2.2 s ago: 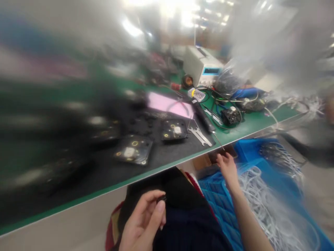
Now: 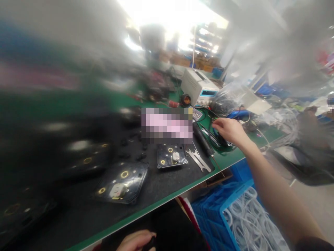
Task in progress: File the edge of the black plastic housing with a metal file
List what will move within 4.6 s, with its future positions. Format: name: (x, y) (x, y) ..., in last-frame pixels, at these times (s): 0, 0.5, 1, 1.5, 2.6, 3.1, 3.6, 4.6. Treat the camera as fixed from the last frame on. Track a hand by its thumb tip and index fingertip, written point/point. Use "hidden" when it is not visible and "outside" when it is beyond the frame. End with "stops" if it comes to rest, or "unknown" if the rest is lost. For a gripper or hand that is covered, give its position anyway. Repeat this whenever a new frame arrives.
small black plastic fitting: hidden hidden (146, 237) (154, 242) outside outside outside outside
metal tweezers: (211, 137) (211, 137) (222, 140) (198, 236) (190, 247) outside outside outside
right hand: (213, 125)/(215, 125) (202, 126)/(206, 123) (220, 139)/(215, 133) (200, 250)/(201, 233) outside outside outside outside

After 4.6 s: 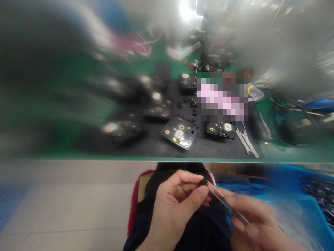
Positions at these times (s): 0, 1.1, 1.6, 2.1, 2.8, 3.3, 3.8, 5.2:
small black plastic fitting: (204, 183) (204, 186) (203, 183) (201, 179) (212, 188) (200, 183) (188, 178) (155, 167)
metal tweezers: (230, 206) (231, 207) (220, 204) (210, 201) (259, 193) (311, 190) (277, 142) (240, 134)
left hand: (206, 188)/(200, 183) (208, 194)/(202, 185) (204, 189)/(200, 183) (204, 183)/(197, 180) (210, 190)/(216, 186) unknown
right hand: (244, 212)/(229, 202) (239, 223)/(226, 205) unknown

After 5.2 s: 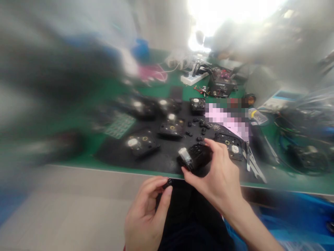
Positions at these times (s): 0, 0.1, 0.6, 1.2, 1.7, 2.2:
small black plastic fitting: (168, 183) (169, 182) (188, 162) (193, 157) stops
left hand: (169, 189)/(166, 182) (168, 188)/(165, 182) (182, 168)/(186, 158) (186, 166)/(192, 159) (189, 164)/(190, 161) (189, 166)/(189, 161)
right hand: (189, 165)/(206, 140) (186, 163)/(204, 139) (186, 163)/(202, 134) stops

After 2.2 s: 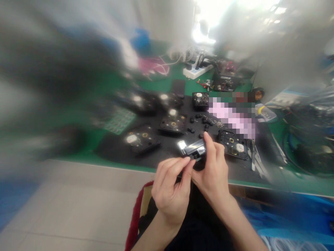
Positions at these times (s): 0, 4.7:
flat metal open-end wrench: (259, 166) (277, 172)
right hand: (192, 159)/(206, 133) (305, 166)/(291, 169)

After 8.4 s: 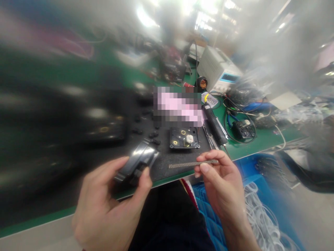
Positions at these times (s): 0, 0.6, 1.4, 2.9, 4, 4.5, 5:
flat metal open-end wrench: (192, 165) (185, 170) (165, 179) (172, 177) (141, 176) (166, 180) (171, 179)
left hand: (145, 170)/(126, 156) (139, 174)/(126, 163) (139, 175)/(124, 163) (139, 175)/(126, 162) (138, 177)/(123, 164) (136, 178)/(124, 164) (134, 178)/(122, 164)
right hand: (201, 165)/(208, 157) (189, 170)/(196, 165) (172, 182)/(174, 179) (187, 182)/(186, 183) (155, 181)/(149, 173) (173, 193)/(173, 191) (179, 192)/(179, 192)

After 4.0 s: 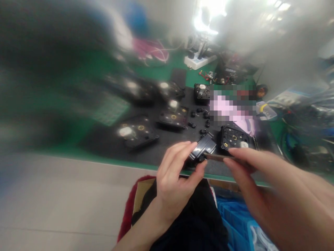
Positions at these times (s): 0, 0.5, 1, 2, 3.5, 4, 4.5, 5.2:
flat metal open-end wrench: (224, 159) (224, 173) (229, 174) (223, 173) (225, 172) (231, 174) (227, 163) (224, 176)
right hand: (240, 166)/(232, 159) (231, 186)/(232, 184) (237, 188)/(239, 188) (232, 187)/(231, 186) (233, 189)/(230, 188) (238, 195)/(239, 197) (244, 172)/(239, 168) (231, 190)/(231, 192)

